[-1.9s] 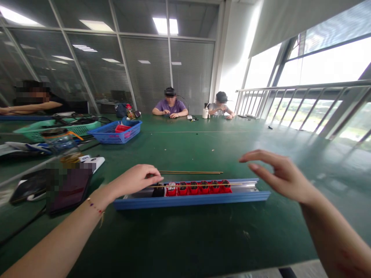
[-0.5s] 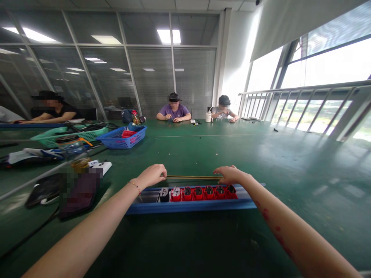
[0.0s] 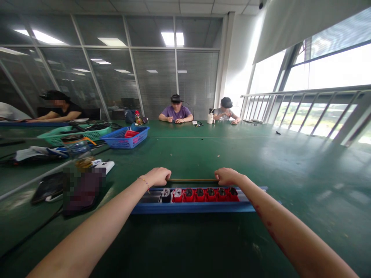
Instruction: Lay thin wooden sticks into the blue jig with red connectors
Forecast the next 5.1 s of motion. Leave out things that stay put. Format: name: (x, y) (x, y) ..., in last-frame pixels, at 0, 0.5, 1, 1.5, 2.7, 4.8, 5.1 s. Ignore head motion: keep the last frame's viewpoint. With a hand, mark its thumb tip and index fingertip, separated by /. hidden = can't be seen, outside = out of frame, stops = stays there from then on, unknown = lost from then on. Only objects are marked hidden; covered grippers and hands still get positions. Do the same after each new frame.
thin wooden stick: (194, 180) (195, 175) (197, 185) (197, 187) (198, 189) (194, 177) (194, 177)
thin wooden stick: (194, 181) (195, 175) (197, 186) (197, 188) stops
thin wooden stick: (194, 181) (196, 176) (197, 186) (197, 189) (198, 193) (195, 193) (195, 193)
left hand: (164, 181)/(168, 181) (167, 178)/(168, 176) (168, 181)/(166, 184) (168, 184)/(166, 188) (169, 186)/(167, 191) (165, 178)/(165, 178) (161, 174)/(161, 176)
right hand: (222, 182)/(218, 181) (226, 174)/(222, 173) (228, 180)/(230, 186) (226, 184)/(233, 190) (227, 186)/(229, 190) unknown

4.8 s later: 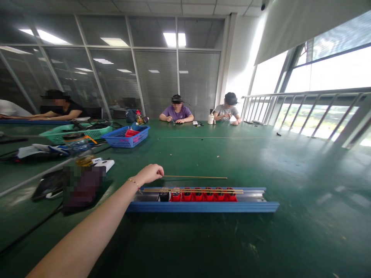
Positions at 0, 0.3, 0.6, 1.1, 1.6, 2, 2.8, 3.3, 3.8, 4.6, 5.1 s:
thin wooden stick: (194, 190) (194, 190) (194, 190) (195, 188) (196, 184) (195, 181) (193, 178) (191, 178) (191, 178) (194, 178) (194, 175)
thin wooden stick: (194, 192) (194, 192) (194, 192) (194, 192) (194, 192) (194, 192) (194, 192) (199, 191) (199, 181) (194, 179) (194, 176)
left hand: (163, 177)/(164, 177) (160, 173)/(160, 175) (158, 184)/(155, 191) (158, 186)/(158, 189) (159, 174)/(159, 177) (159, 174)/(160, 174) (163, 180)/(163, 180) (161, 190)/(162, 189) (156, 180)/(159, 183) (167, 178)/(169, 178) (163, 176)/(165, 177)

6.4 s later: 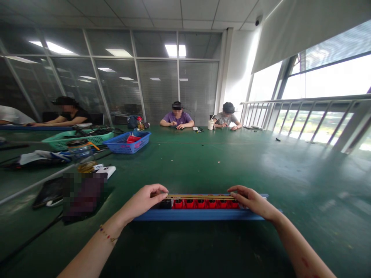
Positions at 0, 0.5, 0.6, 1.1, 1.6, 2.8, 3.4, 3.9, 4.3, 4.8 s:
thin wooden stick: (200, 195) (199, 194) (200, 193) (212, 179) (196, 184) (192, 184) stops
thin wooden stick: (200, 197) (199, 197) (199, 197) (201, 198) (197, 197) (192, 184) stops
thin wooden stick: (200, 198) (200, 199) (200, 199) (202, 200) (198, 199) (195, 198) (195, 198) (201, 196) (193, 186) (193, 185)
left hand: (167, 194)/(168, 194) (166, 192)/(164, 197) (166, 192)/(165, 197) (163, 190)/(162, 196) (162, 195)/(160, 200) (168, 183)/(166, 185) (170, 188)/(169, 191) (160, 191)/(162, 195) (158, 180)/(158, 182) (168, 186)/(171, 183)
right hand: (234, 195)/(228, 192) (235, 194)/(232, 194) (238, 192)/(234, 192) (250, 179)/(244, 176) (227, 186)/(222, 187) (218, 186)/(215, 182) (221, 184)/(218, 185) (222, 184)/(218, 185) (219, 176)/(216, 176) (220, 185)/(216, 185)

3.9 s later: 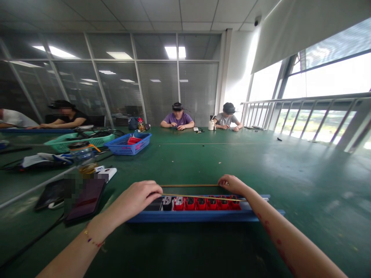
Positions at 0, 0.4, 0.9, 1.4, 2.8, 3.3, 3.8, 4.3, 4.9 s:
thin wooden stick: (191, 185) (191, 185) (194, 185) (196, 184) (197, 196) (199, 195) (204, 192) (204, 180) (191, 183)
thin wooden stick: (191, 186) (191, 186) (194, 185) (196, 184) (197, 198) (200, 198) stops
thin wooden stick: (202, 197) (193, 188) (193, 186) (196, 185) (198, 199) (200, 199) stops
left hand: (160, 192)/(163, 196) (158, 181)/(158, 183) (168, 187)/(172, 184) (167, 184)/(170, 184) (168, 194)/(168, 194) (169, 195)/(169, 195) (169, 195)/(169, 195) (168, 196)/(168, 196) (163, 196)/(162, 200)
right hand: (223, 185)/(219, 186) (220, 177)/(217, 177) (221, 185)/(217, 185) (225, 187)/(221, 186) (227, 194)/(224, 194) (233, 195)/(233, 195) (237, 184)/(237, 190) (243, 178)/(242, 183) (223, 186)/(221, 187)

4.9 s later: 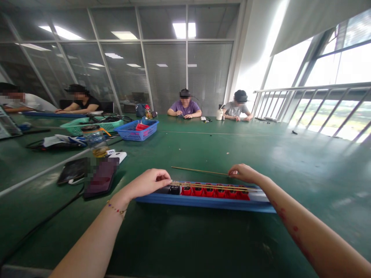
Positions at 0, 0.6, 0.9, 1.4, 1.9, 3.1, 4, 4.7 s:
thin wooden stick: (201, 171) (207, 172) (207, 172) (207, 172) (207, 172) (207, 172) (210, 164) (213, 182)
thin wooden stick: (211, 185) (213, 183) (204, 174) (205, 174) (202, 174) (204, 174) (207, 164) (209, 182)
thin wooden stick: (211, 188) (204, 187) (204, 187) (204, 187) (210, 187) (203, 175) (205, 165) (208, 184)
left hand: (172, 181)/(171, 185) (170, 175)/(169, 177) (172, 167)/(169, 169) (180, 172)/(180, 174) (175, 184)/(175, 185) (176, 173)/(178, 174) (175, 166)/(178, 166) (177, 177)/(177, 178)
right hand: (231, 176)/(229, 177) (232, 174)/(226, 173) (237, 166)/(231, 161) (230, 176)/(227, 175) (231, 176)/(227, 175) (230, 178)/(227, 176) (236, 169)/(232, 167) (242, 180)/(240, 183)

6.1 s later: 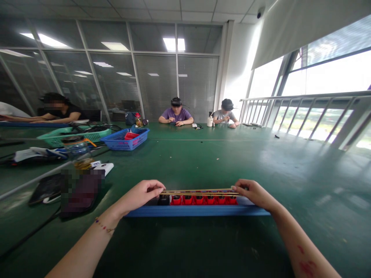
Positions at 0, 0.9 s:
thin wooden stick: (198, 190) (192, 179)
left hand: (164, 189)/(166, 191) (159, 189)/(157, 197)
right hand: (234, 186)/(238, 193) (223, 181)/(223, 182)

